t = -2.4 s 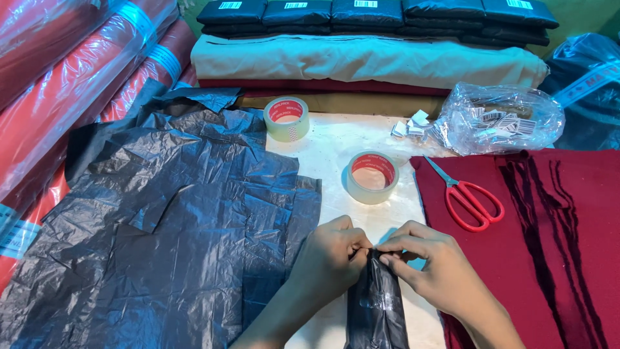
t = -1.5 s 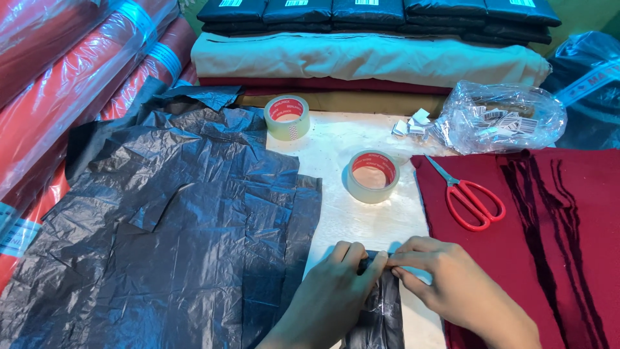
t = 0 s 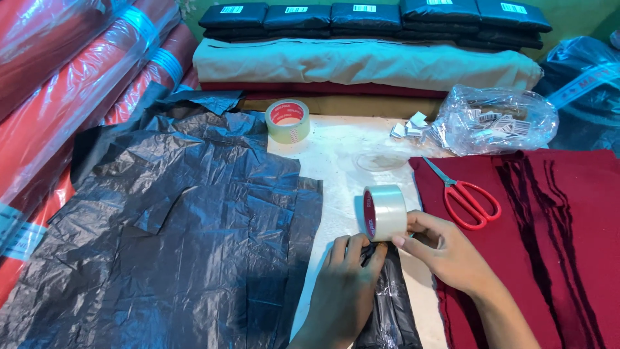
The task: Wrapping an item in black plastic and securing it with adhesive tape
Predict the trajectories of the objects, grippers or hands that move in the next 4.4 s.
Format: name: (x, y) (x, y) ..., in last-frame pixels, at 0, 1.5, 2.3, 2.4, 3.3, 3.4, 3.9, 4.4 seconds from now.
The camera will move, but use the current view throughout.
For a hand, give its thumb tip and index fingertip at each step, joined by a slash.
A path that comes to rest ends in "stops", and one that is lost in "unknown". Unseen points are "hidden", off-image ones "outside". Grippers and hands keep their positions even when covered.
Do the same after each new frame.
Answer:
black plastic-wrapped package: (389, 305) (385, 298) (385, 295) (385, 296) (384, 294) stops
clear tape roll with red core: (385, 212) (373, 212) (370, 211) (370, 212) (369, 212) (369, 212) (367, 213) (375, 211)
left hand: (372, 264)/(385, 241) (364, 265)/(386, 238) (367, 262)/(385, 239) (367, 261)/(386, 235) (368, 265)/(384, 240) (368, 265)/(386, 238) (366, 268)/(383, 240) (366, 237)/(350, 233)
right hand: (394, 237)/(384, 229) (384, 243)/(376, 238) (382, 242)/(375, 235) (384, 234)/(381, 224) (384, 239)/(375, 232) (382, 242)/(377, 234) (381, 240)/(373, 234) (388, 234)/(384, 234)

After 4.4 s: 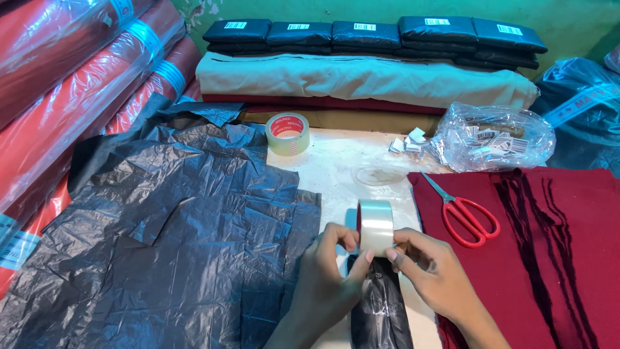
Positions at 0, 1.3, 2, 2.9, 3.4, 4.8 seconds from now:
clear tape roll with red core: (375, 228) (403, 210) (406, 211) (404, 209) (405, 209) (390, 208)
left hand: (366, 254)/(349, 250) (392, 237)/(377, 182) (411, 240)/(398, 237) (415, 243)/(404, 243) (415, 243)/(403, 245) (404, 242)/(406, 234)
right hand: (388, 251)/(383, 251) (422, 234)/(409, 217) (430, 227)/(412, 213) (434, 234)/(418, 207) (434, 246)/(415, 226) (426, 228)/(428, 231)

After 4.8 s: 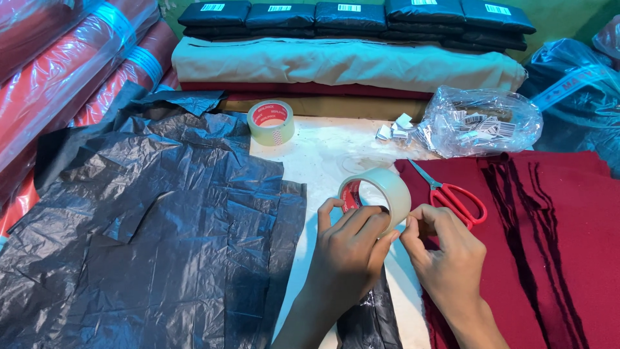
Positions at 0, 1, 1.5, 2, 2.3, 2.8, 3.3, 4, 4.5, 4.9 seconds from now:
clear tape roll with red core: (376, 198) (364, 203) (345, 213) (363, 228) (367, 232) (371, 235) (372, 252) (370, 261) (359, 257) (347, 252)
red-handled scissors: (449, 196) (449, 196) (449, 196) (449, 196) (449, 196) (449, 196) (449, 196) (442, 195) (428, 218) (454, 223)
left hand: (390, 232)/(392, 225) (372, 226)/(369, 189) (354, 206)/(347, 176) (375, 229)/(365, 188) (373, 227)/(365, 196) (377, 234)/(366, 196) (373, 234)/(385, 207) (378, 247)/(382, 206) (364, 246)/(372, 200) (351, 241)/(357, 195)
right hand: (413, 218)/(415, 220) (390, 227)/(392, 223) (374, 188)/(380, 192) (386, 191)/(395, 191) (390, 193)/(395, 190) (392, 193)/(402, 193) (389, 200)/(394, 182) (445, 209)/(444, 182) (434, 219)/(422, 181) (443, 239)/(423, 196)

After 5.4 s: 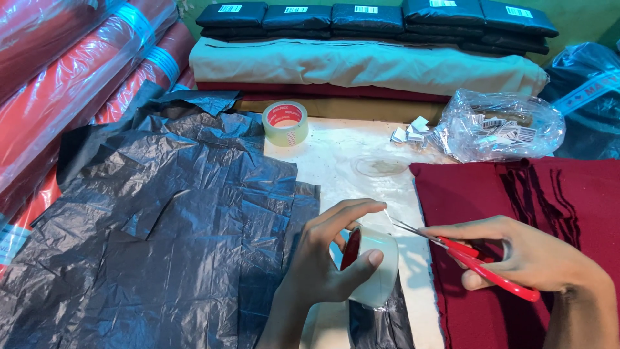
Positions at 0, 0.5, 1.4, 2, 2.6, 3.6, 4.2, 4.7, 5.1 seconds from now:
black plastic-wrapped package: (381, 318) (381, 318) (381, 318) (381, 318) (393, 302) (415, 301) (405, 294) (403, 295) (396, 298)
clear tape roll with red core: (370, 266) (377, 273) (381, 271) (361, 179) (346, 187) stops
red-handled scissors: (463, 255) (456, 259) (475, 249) (457, 189) (471, 206) stops
left hand: (379, 252)/(383, 206) (390, 261)/(398, 213) (390, 255)/(392, 193) (370, 191)/(367, 157) (351, 234)/(347, 224) (375, 248)/(374, 225) (377, 238)/(378, 231) (383, 242)/(381, 234) (381, 239)/(378, 238)
right hand: (456, 283)/(422, 231) (445, 280)/(415, 233) (458, 264)/(433, 224) (443, 210)/(443, 200) (385, 243)/(385, 239) (404, 250)/(405, 248) (392, 242)/(399, 241) (391, 245)/(399, 243) (386, 251)/(395, 244)

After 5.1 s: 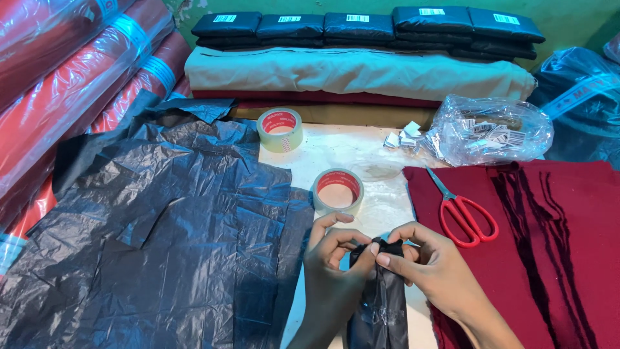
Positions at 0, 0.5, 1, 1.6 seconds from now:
left hand: (374, 245)/(371, 243) (368, 264)/(376, 247) (366, 263)/(381, 263) (365, 264)/(381, 262)
right hand: (380, 256)/(389, 249) (391, 257)/(386, 249) (385, 262)/(384, 259) (387, 275)/(380, 269)

